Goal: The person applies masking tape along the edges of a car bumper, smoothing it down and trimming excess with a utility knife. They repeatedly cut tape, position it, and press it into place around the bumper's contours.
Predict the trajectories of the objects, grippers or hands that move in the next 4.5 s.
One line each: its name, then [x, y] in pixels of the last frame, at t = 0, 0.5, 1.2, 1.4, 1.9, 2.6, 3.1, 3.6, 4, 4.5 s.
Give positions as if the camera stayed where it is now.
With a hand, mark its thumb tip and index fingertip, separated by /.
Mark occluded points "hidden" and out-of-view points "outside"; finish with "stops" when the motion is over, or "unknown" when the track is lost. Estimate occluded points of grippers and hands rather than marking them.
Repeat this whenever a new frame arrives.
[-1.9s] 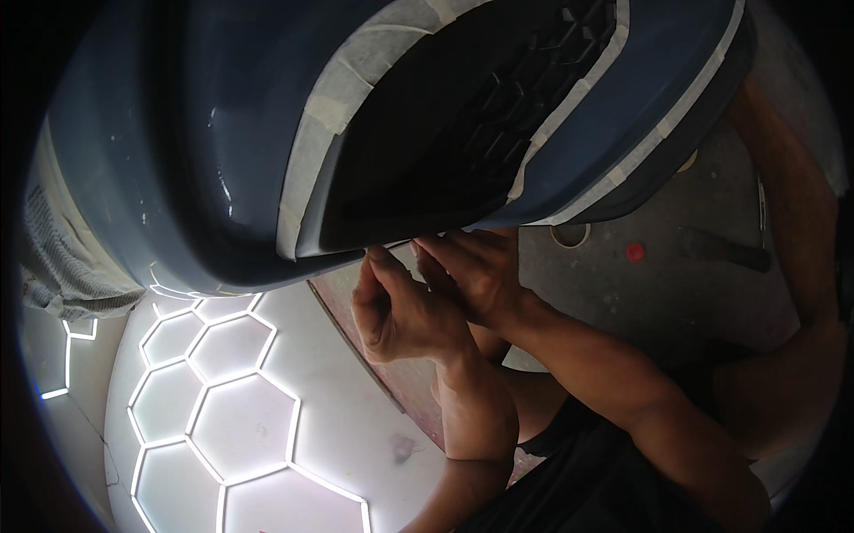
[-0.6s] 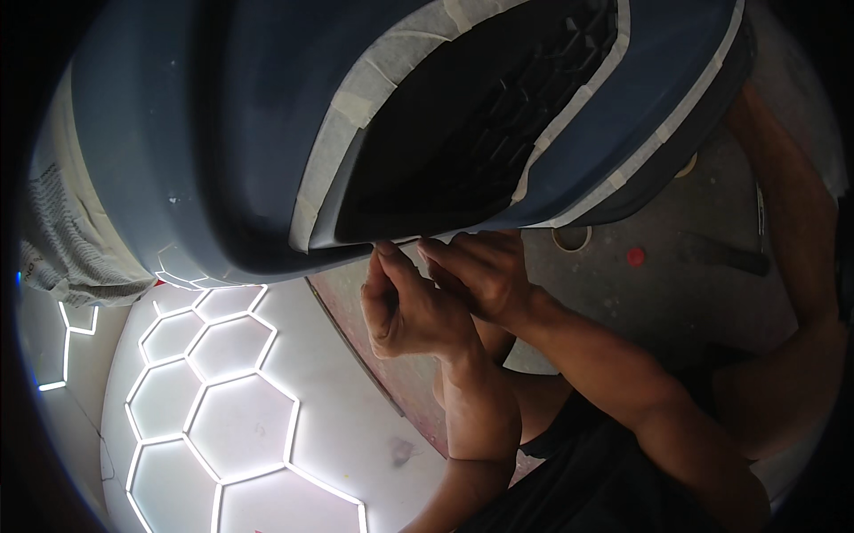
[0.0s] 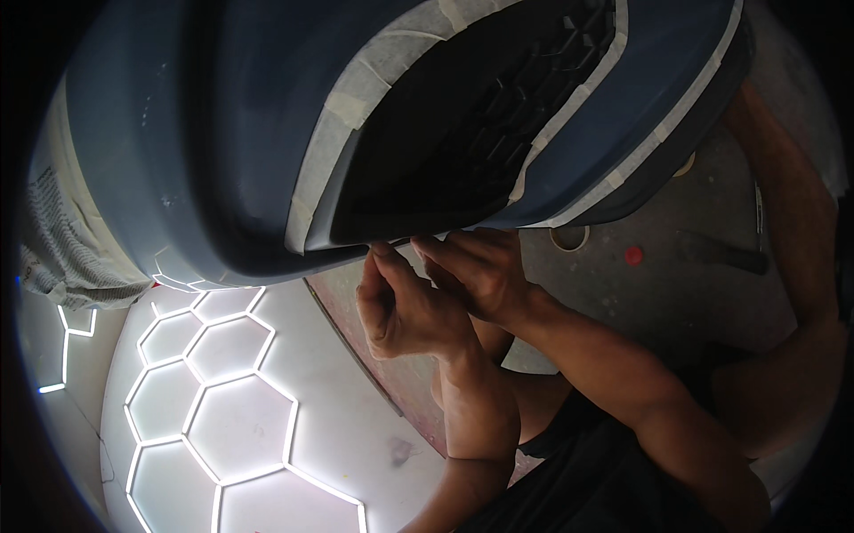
short strip of masking tape: [399, 243] [399, 239] [403, 214] [408, 206] [415, 202] [403, 221] [401, 225] [401, 233] stops
left hand: [380, 247]/[382, 251] [383, 270]/[369, 251] [425, 275]/[413, 257] [419, 277]/[407, 259] [411, 279]/[401, 259] [407, 246]/[395, 246] [386, 229]/[383, 232] [379, 240]/[385, 246] [378, 251]/[388, 253] [374, 248]/[382, 248]
right hand: [428, 263]/[420, 239] [428, 254]/[423, 235] [438, 234]/[438, 223] [431, 227]/[436, 222] [431, 219]/[435, 217] [426, 234]/[434, 234] [426, 235]/[430, 229] [426, 243]/[424, 226] stops

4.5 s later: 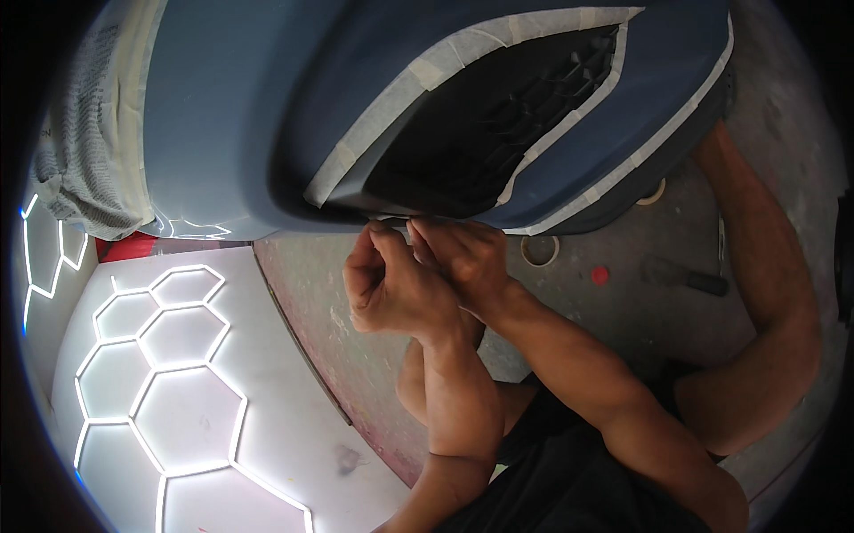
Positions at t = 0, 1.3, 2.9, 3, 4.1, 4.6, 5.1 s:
left hand: [371, 226]/[376, 229] [370, 229]/[377, 234] [410, 272]/[398, 259] [413, 271]/[400, 257] [489, 229]/[411, 208] [485, 230]/[408, 217] [474, 224]/[398, 206]
right hand: [414, 232]/[418, 222] [418, 237]/[417, 225] [431, 231]/[426, 221] [429, 230]/[423, 220] [559, 215]/[554, 199] [576, 209]/[572, 192] [620, 188]/[617, 173]

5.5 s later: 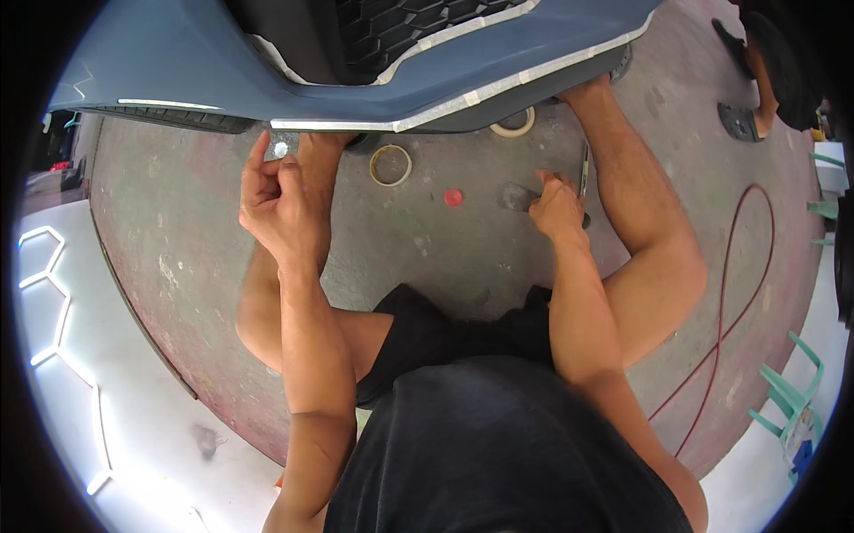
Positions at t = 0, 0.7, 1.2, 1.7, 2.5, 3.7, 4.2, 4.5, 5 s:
metal putty knife with black handle: [536, 204] [386, 125] [334, 94] [325, 83] [320, 63] [349, 72] [317, 70] [330, 88] [343, 97]
left hand: [289, 161]/[269, 132] [261, 180]/[245, 171] [284, 193]/[276, 206] [283, 192]/[278, 209] [283, 195]/[278, 209] [293, 194]/[282, 203] stops
right hand: [537, 203]/[538, 181] [399, 161]/[414, 162] [343, 137]/[354, 132] [336, 126]/[346, 123] [323, 120]/[336, 115] [380, 105]/[393, 110] [353, 88]/[372, 92] [361, 103]/[378, 106] [376, 112]/[393, 114]

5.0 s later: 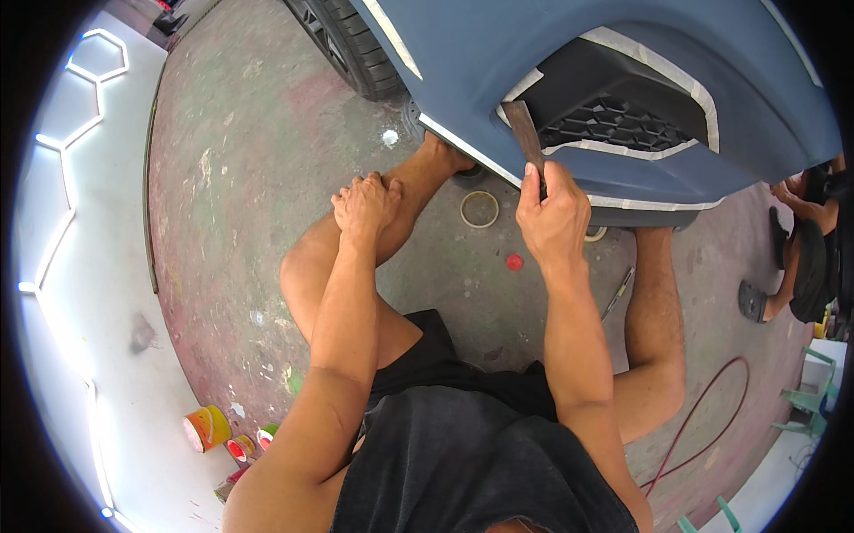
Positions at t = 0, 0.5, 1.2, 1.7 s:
metal putty knife with black handle: [531, 149] [551, 185] [592, 218] [535, 310]
left hand: [395, 183]/[374, 184] [430, 177]/[427, 163] [533, 155]/[534, 142] [523, 148]/[531, 130]
right hand: [528, 171]/[537, 179] [546, 202]/[553, 218] [579, 232]/[587, 245] [537, 323]/[537, 312]

